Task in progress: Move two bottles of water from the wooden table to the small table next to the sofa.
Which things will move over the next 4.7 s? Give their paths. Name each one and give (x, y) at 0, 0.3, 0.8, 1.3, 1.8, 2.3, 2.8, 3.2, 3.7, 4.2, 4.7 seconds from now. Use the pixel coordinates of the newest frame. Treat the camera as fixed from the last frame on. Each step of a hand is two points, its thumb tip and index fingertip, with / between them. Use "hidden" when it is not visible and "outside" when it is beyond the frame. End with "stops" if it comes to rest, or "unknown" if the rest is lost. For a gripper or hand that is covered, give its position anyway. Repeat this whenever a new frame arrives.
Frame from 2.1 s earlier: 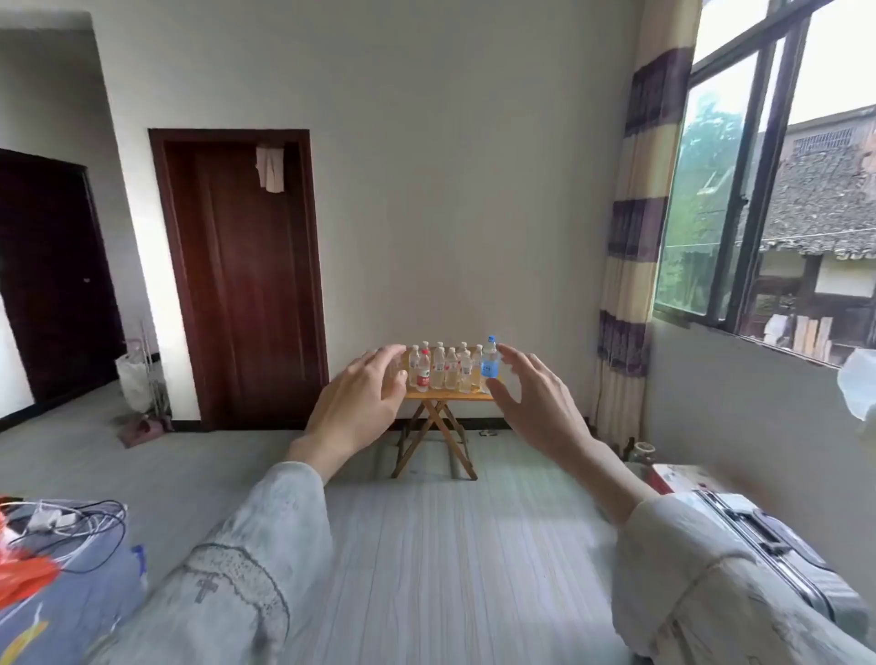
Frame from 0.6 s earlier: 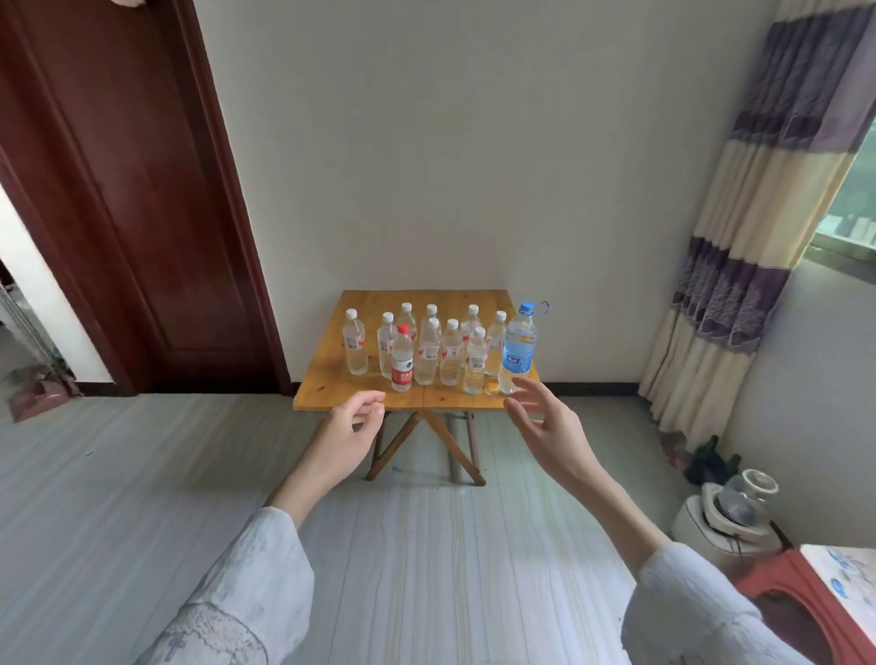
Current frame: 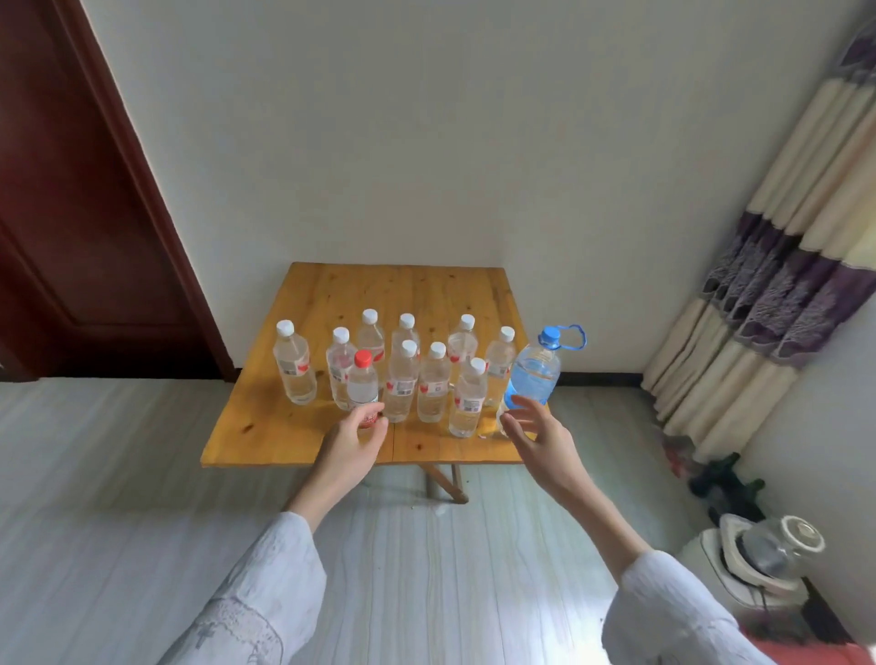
white-capped clear water bottle: (434, 384) (434, 384) (434, 384) (442, 392) (520, 456) outside hidden hidden hidden hidden hidden
white-capped clear water bottle: (468, 399) (468, 399) (468, 399) (474, 406) (556, 524) outside hidden hidden hidden hidden hidden
left hand: (386, 417)/(388, 403) (424, 393)/(422, 374) (447, 361)/(445, 337) (448, 365)/(451, 349) (551, 422)/(563, 408) outside unknown
right hand: (502, 414)/(506, 396) (488, 379)/(495, 369) (473, 378)/(481, 361) (474, 379)/(482, 372) (585, 497)/(595, 497) outside unknown

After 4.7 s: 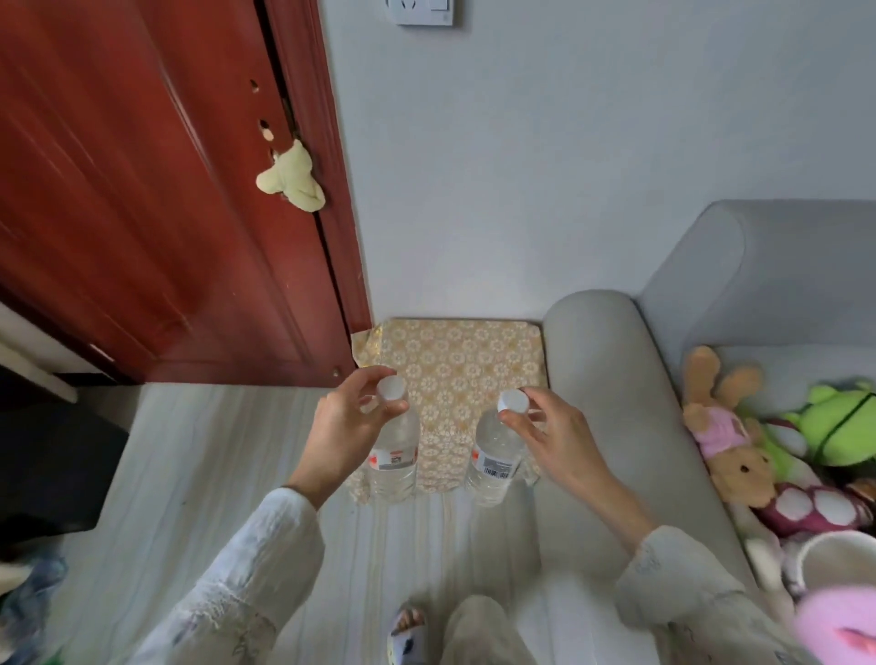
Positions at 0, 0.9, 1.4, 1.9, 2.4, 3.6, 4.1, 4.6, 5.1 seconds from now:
white-capped clear water bottle: (393, 441) (401, 315) (397, 299) stops
white-capped clear water bottle: (497, 448) (446, 314) (424, 298) stops
left hand: (405, 400)/(400, 376) (402, 287)/(400, 278) (393, 272)/(396, 263) (397, 274)/(394, 258) (370, 265)/(357, 262) unknown
right hand: (499, 412)/(505, 396) (443, 285)/(446, 280) (422, 272)/(423, 268) (414, 273)/(421, 263) (396, 257)/(394, 259) unknown

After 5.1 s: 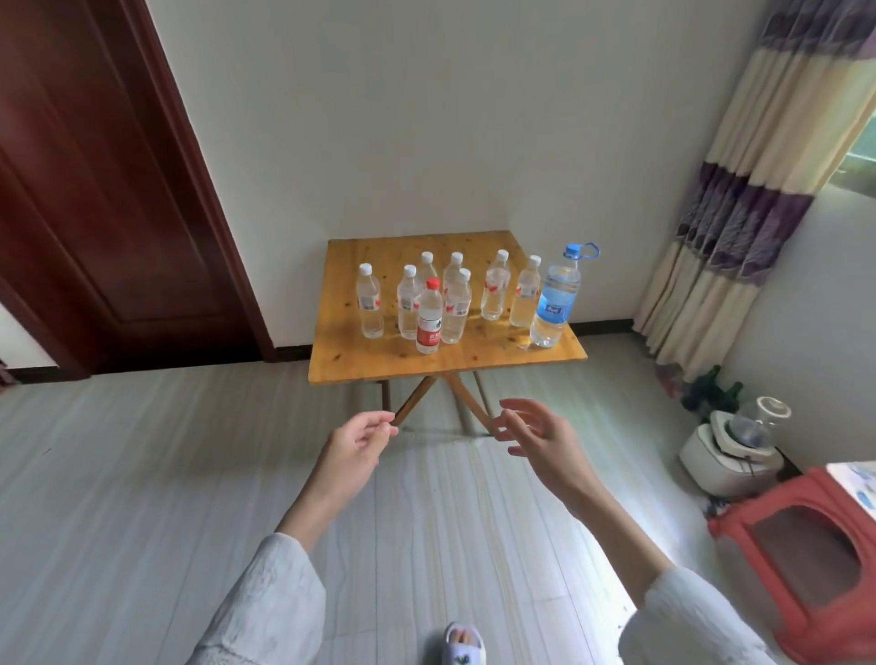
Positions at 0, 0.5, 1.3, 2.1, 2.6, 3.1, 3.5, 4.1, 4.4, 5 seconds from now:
red-capped water bottle with red label: (430, 317) (430, 317) (432, 312) (467, 306) (560, 357) outside outside hidden hidden hidden
white-capped clear water bottle: (456, 307) (456, 307) (456, 302) (505, 313) (601, 394) outside hidden hidden hidden hidden
left hand: (385, 422)/(397, 411) (415, 299)/(417, 297) (441, 292)/(436, 282) (478, 263)/(478, 272) (587, 322)/(589, 321) outside unknown
right hand: (504, 410)/(496, 402) (485, 295)/(484, 297) (457, 276)/(466, 277) (518, 279)/(521, 282) (632, 352)/(635, 363) outside unknown

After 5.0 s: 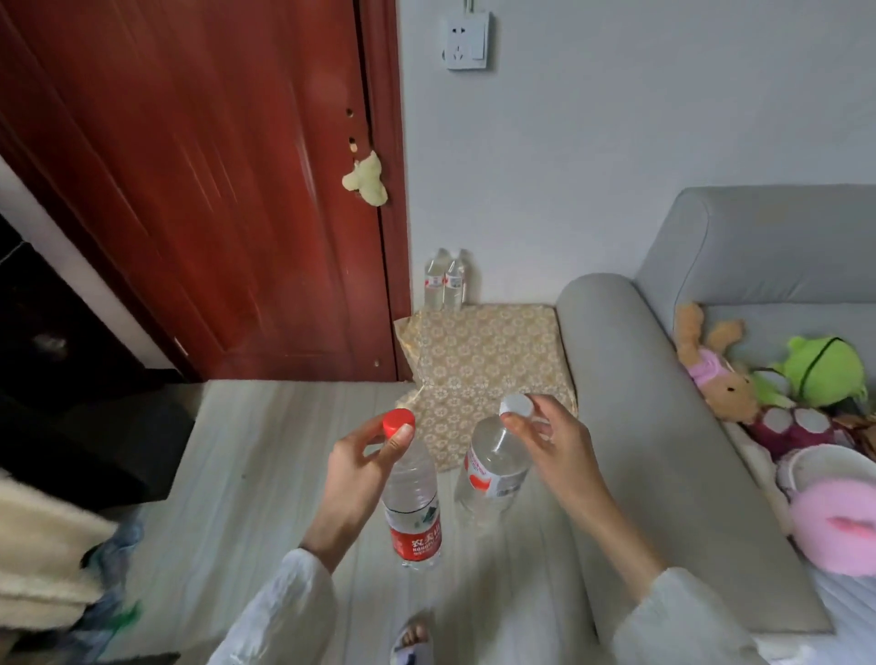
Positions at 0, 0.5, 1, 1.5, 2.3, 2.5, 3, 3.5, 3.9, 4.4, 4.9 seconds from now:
red-capped water bottle with red label: (409, 490) (437, 344) (489, 272) (477, 277) (477, 271) (478, 270) (478, 272) (478, 272) hidden hidden hidden
white-capped clear water bottle: (494, 463) (514, 334) (529, 263) (512, 280) (494, 270) (496, 268) (498, 270) (498, 270) hidden hidden hidden
left hand: (412, 424)/(415, 417) (442, 290)/(444, 290) (489, 245)/(484, 243) (486, 260)/(480, 257) (481, 257)/(477, 256) (480, 258)/(474, 250) (464, 282)/(459, 288) (439, 360)/(433, 364) outside outside unknown
right hand: (499, 417)/(503, 406) (517, 290)/(520, 283) (525, 242)/(533, 240) (509, 264)/(516, 262) (491, 256)/(498, 254) (492, 253)/(499, 252) (492, 261)/(491, 265) (447, 326)/(439, 331) (455, 583)/(441, 589) outside unknown

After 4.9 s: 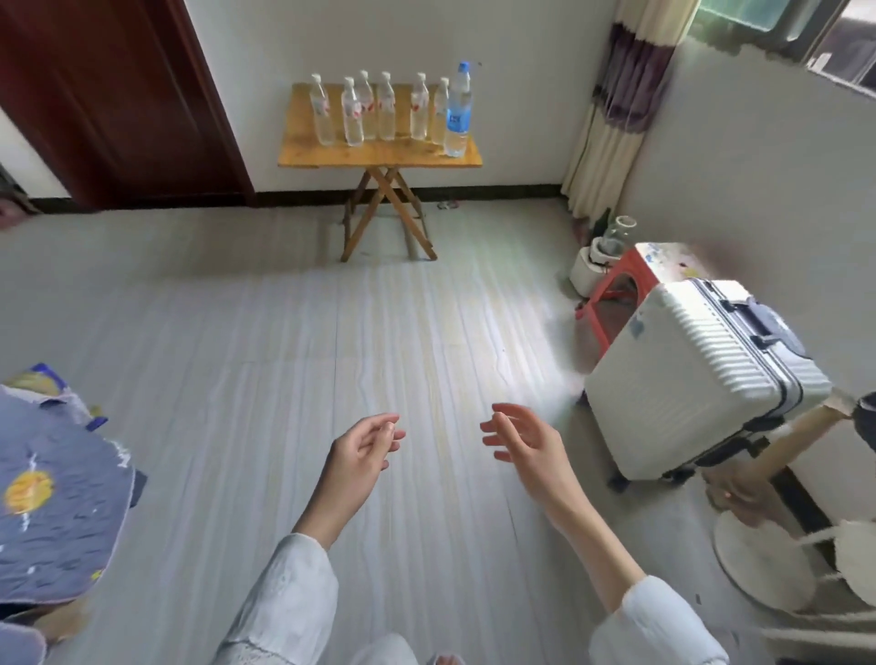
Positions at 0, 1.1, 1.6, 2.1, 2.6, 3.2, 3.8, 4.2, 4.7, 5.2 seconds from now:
white-capped clear water bottle: (322, 111) (322, 111) (322, 111) (322, 111) (323, 108) (329, 110) (399, 121) (450, 175) (524, 286) (587, 483)
white-capped clear water bottle: (352, 112) (352, 112) (352, 112) (352, 112) (351, 111) (360, 114) (423, 138) (450, 194) (488, 329) (515, 556)
left hand: (390, 424)/(403, 415) (326, 145)/(332, 143) (323, 97)/(328, 95) (308, 73)/(309, 74) (321, 81)/(320, 78) (331, 74)/(333, 81) (412, 82)/(415, 90) (473, 134)/(479, 144) (564, 253)/(569, 277) (664, 509)/(652, 526)
right hand: (494, 414)/(487, 409) (372, 130)/(369, 134) (360, 86)/(358, 91) (343, 70)/(345, 76) (344, 87)/(353, 84) (360, 87)/(367, 89) (427, 110)/(432, 107) (459, 162)/(465, 155) (513, 304)/(521, 308) (555, 572)/(565, 596)

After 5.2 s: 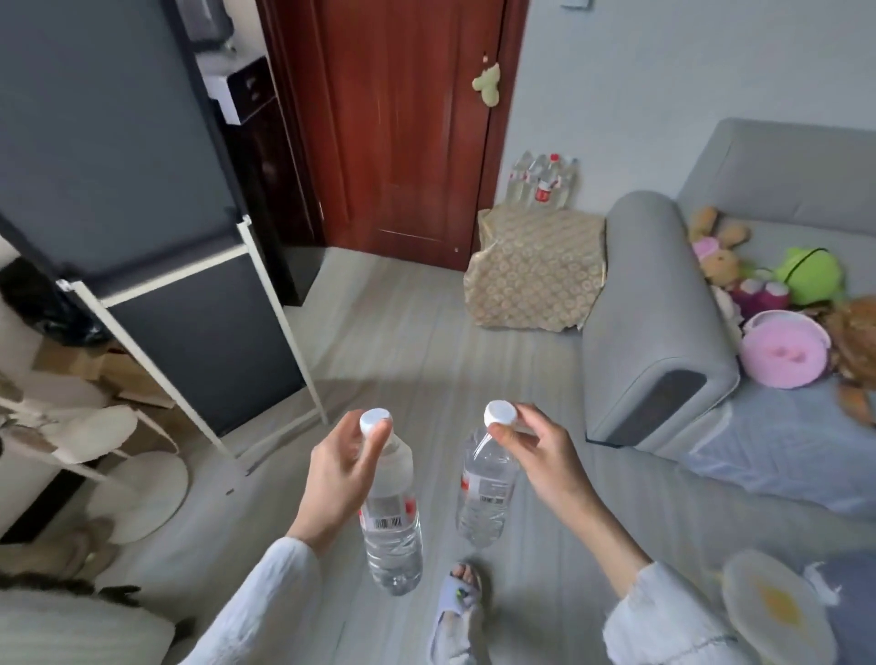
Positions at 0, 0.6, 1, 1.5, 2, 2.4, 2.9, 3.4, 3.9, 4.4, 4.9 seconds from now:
white-capped clear water bottle: (389, 503) (489, 280) (513, 193) (538, 169) (560, 152) (572, 160) (582, 173) (583, 176) (580, 177) (580, 177) hidden
white-capped clear water bottle: (489, 474) (546, 281) (559, 204) (577, 177) (592, 153) (596, 164) (598, 179) (595, 181) (595, 180) (595, 180) hidden
left hand: (386, 418)/(385, 428) (499, 221)/(497, 228) (525, 145)/(524, 152) (549, 128)/(548, 138) (572, 124)/(566, 126) (581, 143)/(578, 143) (590, 160)/(585, 159) (588, 164)/(583, 164) (587, 160)/(580, 157) (536, 185)/(533, 188) (500, 240)/(494, 246)
right hand: (487, 429)/(486, 415) (550, 242)/(551, 235) (565, 172)/(567, 164) (581, 149)/(582, 145) (596, 130)/(597, 128) (598, 148)/(601, 148) (602, 167)/(603, 166) (596, 169)/(596, 168) (598, 167)/(602, 167) (554, 167)/(551, 172) (497, 218)/(490, 225)

